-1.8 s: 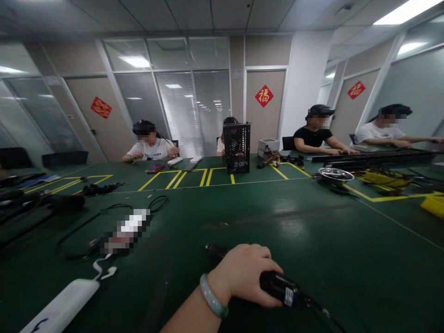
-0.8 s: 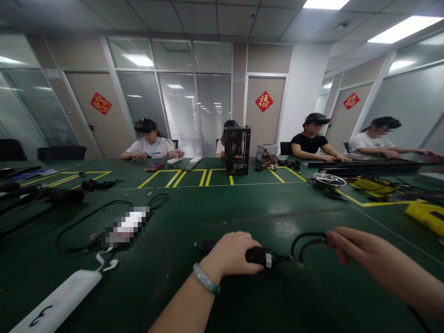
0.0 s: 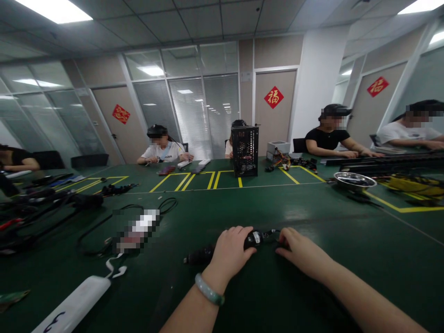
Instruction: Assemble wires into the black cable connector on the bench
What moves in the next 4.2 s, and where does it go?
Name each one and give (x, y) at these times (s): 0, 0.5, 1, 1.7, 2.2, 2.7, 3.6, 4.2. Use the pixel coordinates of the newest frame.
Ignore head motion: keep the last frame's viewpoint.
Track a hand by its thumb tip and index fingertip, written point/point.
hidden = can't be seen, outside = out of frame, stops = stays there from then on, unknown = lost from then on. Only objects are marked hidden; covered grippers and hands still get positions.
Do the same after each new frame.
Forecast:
black electric screwdriver: (224, 248) (216, 242) (222, 242) (221, 246) (222, 245) (221, 249) stops
black cable with yellow-tipped plug: (278, 239) (268, 248) (268, 239) (271, 242) (272, 241) (268, 248) (271, 244) (270, 245)
left hand: (255, 250)/(254, 228) (241, 244)/(246, 230) (258, 246)/(257, 229) (260, 249)/(261, 240) (257, 255)/(259, 237) (259, 250)/(262, 242) (261, 250)/(262, 247) (261, 251)/(262, 247)
right hand: (280, 249)/(281, 244) (268, 254)/(268, 257) (270, 240)/(269, 243) (273, 243)/(273, 246) (274, 243)/(274, 245) (273, 251)/(270, 250) (276, 241)/(274, 246) (274, 248)/(275, 253)

